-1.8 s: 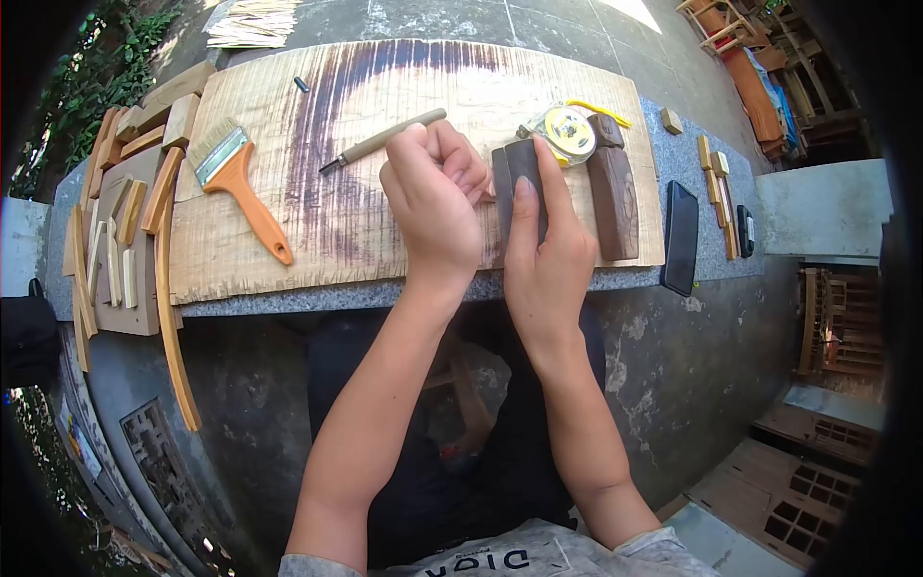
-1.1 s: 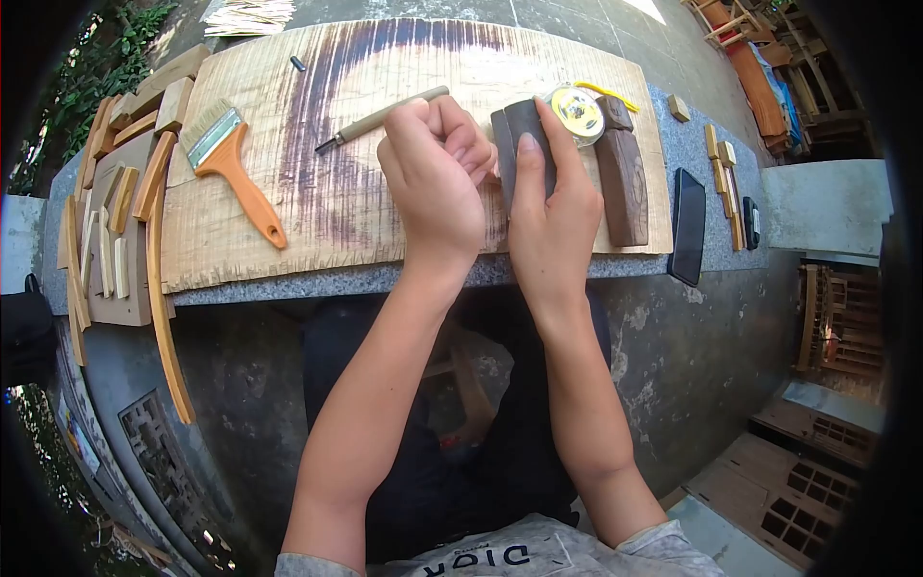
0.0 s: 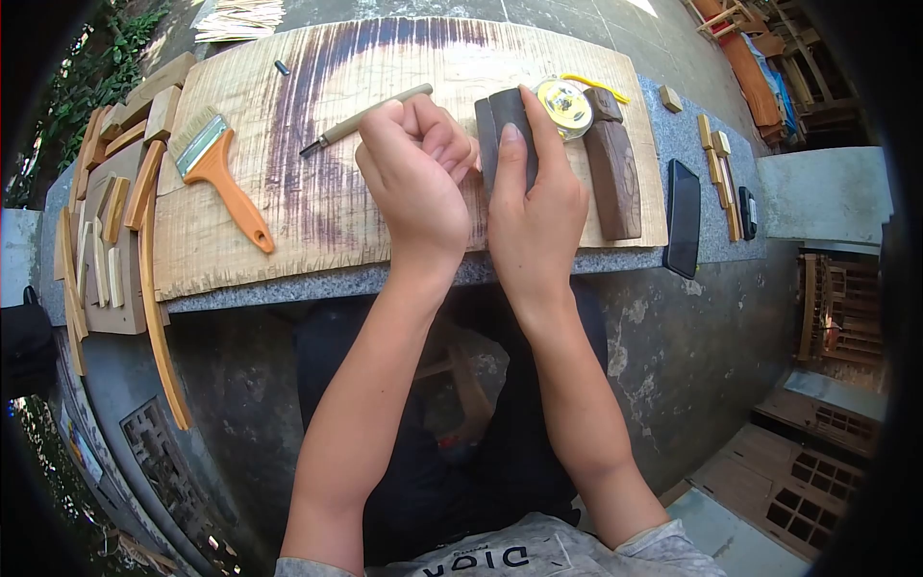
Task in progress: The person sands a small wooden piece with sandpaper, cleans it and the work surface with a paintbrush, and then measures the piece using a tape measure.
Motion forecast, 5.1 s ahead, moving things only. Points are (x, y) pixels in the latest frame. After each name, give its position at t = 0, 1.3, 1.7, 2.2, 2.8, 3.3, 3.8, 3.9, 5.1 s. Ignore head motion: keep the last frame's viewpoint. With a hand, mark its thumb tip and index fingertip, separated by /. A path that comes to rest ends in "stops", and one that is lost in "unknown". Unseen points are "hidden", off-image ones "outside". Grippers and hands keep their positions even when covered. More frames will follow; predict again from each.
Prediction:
folded dark gray sandpaper: (500, 147) (494, 166) (502, 187) (500, 150) (505, 153) (512, 181) (507, 147) (511, 170) (505, 165)
small light wooden piece: (470, 172) hidden hidden (468, 179) (480, 180) (483, 185) (485, 187) (491, 182) hidden
left hand: (392, 100)/(421, 155) (377, 107)/(426, 162) (386, 104)/(420, 161) (382, 114)/(421, 169) (388, 110)/(422, 164) (398, 108)/(431, 166) (408, 113)/(440, 174) (412, 104)/(441, 168) (420, 96)/(446, 164)
right hand: (513, 140)/(525, 100) (507, 149)/(521, 103) (509, 158)/(527, 105) (509, 146)/(529, 102) (514, 150)/(533, 104) (521, 168)/(537, 118) (516, 144)/(523, 89) (521, 162)/(531, 107) (520, 160)/(523, 105)

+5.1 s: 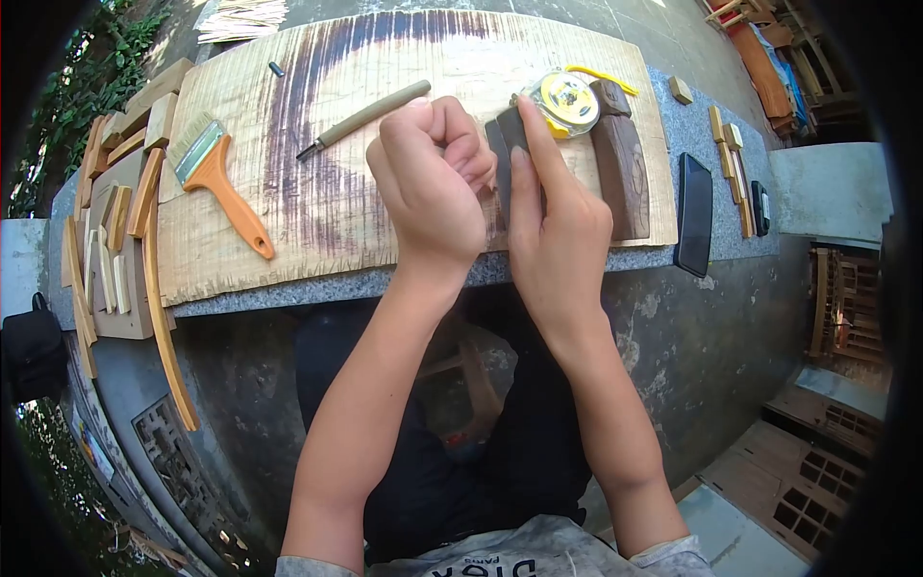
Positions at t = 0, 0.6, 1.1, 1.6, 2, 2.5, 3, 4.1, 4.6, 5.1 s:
folded dark gray sandpaper: (505, 164) (492, 128) (514, 186) (501, 141) (503, 144) (517, 187) (502, 136) (516, 179) (507, 142) (511, 175)
right hand: (521, 159)/(522, 101) (510, 127)/(513, 77) (524, 178)/(530, 123) (513, 135)/(520, 89) (513, 135)/(522, 89) (528, 170)/(539, 120) (519, 132)/(526, 93) (528, 163)/(536, 121) (522, 146)/(536, 100) (521, 174)/(530, 110)

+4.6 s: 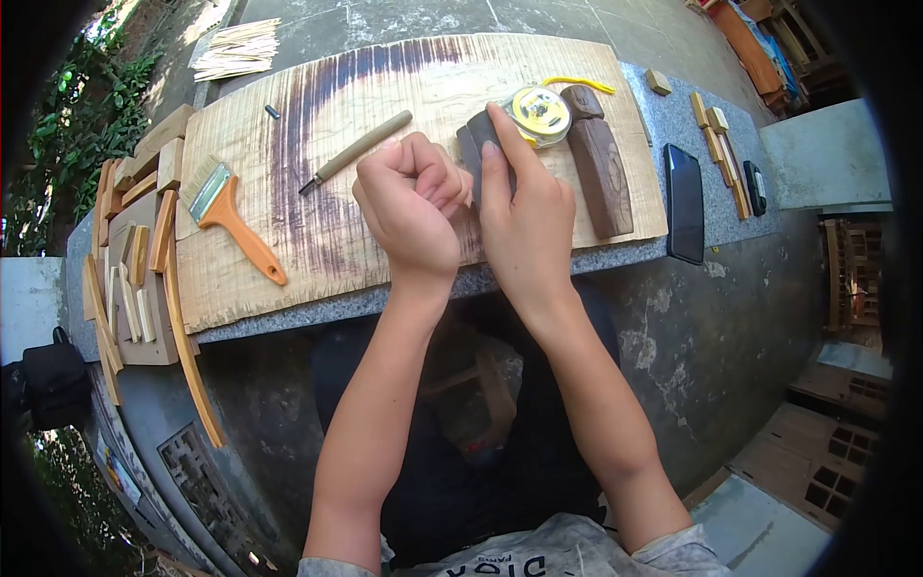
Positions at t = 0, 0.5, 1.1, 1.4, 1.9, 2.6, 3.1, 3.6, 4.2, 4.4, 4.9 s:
folded dark gray sandpaper: (482, 160) (485, 190) (490, 190) (491, 188) (491, 187) (491, 180) (486, 174) (488, 169) (504, 171) (515, 166) (512, 162)
small light wooden piece: (466, 203) (466, 204) (464, 203) (462, 206) (462, 205) (463, 207) (464, 208) (467, 210) (424, 182) (395, 190) (421, 168)
left hand: (389, 139)/(423, 195) (386, 128)/(419, 180) (382, 129)/(419, 181) (388, 135)/(418, 188) (394, 141)/(418, 196) (386, 150)/(428, 205) (388, 151)/(422, 203) (392, 146)/(419, 201) (334, 140)/(372, 196) (348, 138)/(388, 198) (367, 114)/(393, 179)
right hand: (495, 162)/(504, 118) (495, 188)/(494, 130) (496, 184)/(509, 126) (497, 180)/(510, 123) (499, 180)/(512, 128) (505, 182)/(516, 133) (498, 173)/(510, 116) (496, 168)/(505, 118) (518, 169)/(529, 113) (520, 170)/(540, 113) (511, 171)/(543, 110)

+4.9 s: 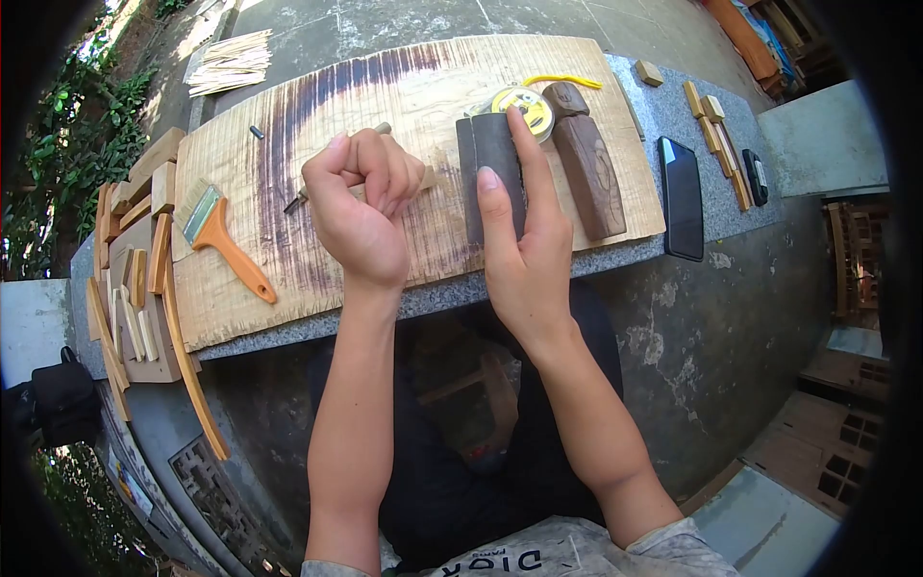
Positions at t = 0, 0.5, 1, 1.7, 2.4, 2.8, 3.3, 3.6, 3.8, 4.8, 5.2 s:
folded dark gray sandpaper: (487, 170) (439, 193) (448, 187) (416, 140) (404, 145) (410, 154) (419, 166) (426, 178) (429, 175) (421, 171) (418, 162)
small light wooden piece: (392, 185) (373, 184) (372, 183) (361, 194) (360, 191) (366, 188) stops
left hand: (334, 135)/(366, 198) (318, 140)/(348, 193) (313, 147)/(340, 193) (308, 150)/(339, 192) (306, 148)/(343, 190) (310, 150)/(337, 191) (311, 148)/(354, 192) stops
right hand: (487, 180)/(518, 113) (437, 213)/(449, 136) (446, 203)/(459, 124) (420, 150)/(423, 123) (420, 155)/(416, 135) (426, 153)/(424, 134) (431, 151)/(429, 132) (435, 160)/(431, 143) (443, 153)/(438, 140) (438, 151)/(437, 137) (436, 154)/(439, 146)

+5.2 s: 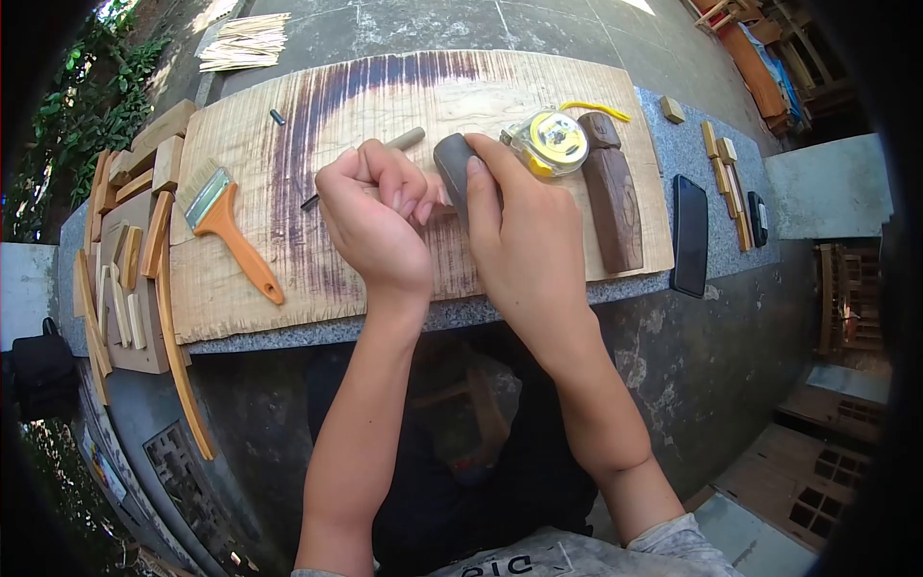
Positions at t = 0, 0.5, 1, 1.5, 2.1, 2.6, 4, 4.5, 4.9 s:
folded dark gray sandpaper: (459, 176) (462, 179) (463, 180) (461, 181) (474, 201) (475, 202) (464, 190) (470, 198) (454, 170)
right hand: (480, 172)/(480, 162) (489, 184)/(489, 165) (482, 174)/(483, 161) (483, 183)/(483, 172) (495, 183)/(488, 164) (493, 182)/(492, 162) (485, 193)/(486, 153) (482, 191)/(483, 151) (475, 165)/(474, 129)

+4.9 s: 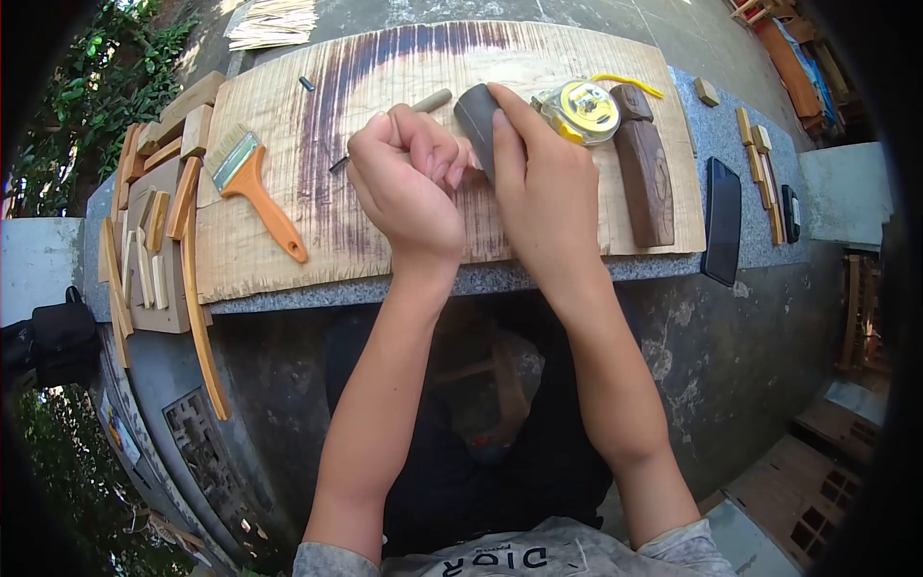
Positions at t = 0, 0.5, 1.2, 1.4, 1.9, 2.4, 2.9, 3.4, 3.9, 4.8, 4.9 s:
folded dark gray sandpaper: (482, 131) (481, 126) (495, 159) (486, 137) (473, 122) (535, 118) (563, 89) (549, 101) (552, 97) (460, 121) (460, 121)
small light wooden piece: (443, 167) (446, 164) (447, 169) (450, 170) (441, 165) (465, 161) (439, 165) (440, 160) (443, 167) (406, 156) (396, 152)
left hand: (376, 116)/(415, 162) (383, 116)/(418, 164) (380, 117)/(413, 168) (379, 119)/(417, 167) (370, 111)/(414, 164) (406, 97)/(438, 165) (376, 104)/(413, 166) (382, 102)/(416, 165) (380, 104)/(414, 166) (343, 118)/(381, 167) (331, 116)/(371, 163)
right hand: (502, 126)/(503, 92) (504, 135)/(508, 98) (516, 144)/(515, 107) (510, 137)/(509, 102) (500, 130)/(501, 92) (575, 117)/(565, 83) (555, 117)/(609, 47) (556, 124)/(586, 68) (566, 116)/(589, 92) (254, 240)/(258, 208) (257, 237)/(258, 205)

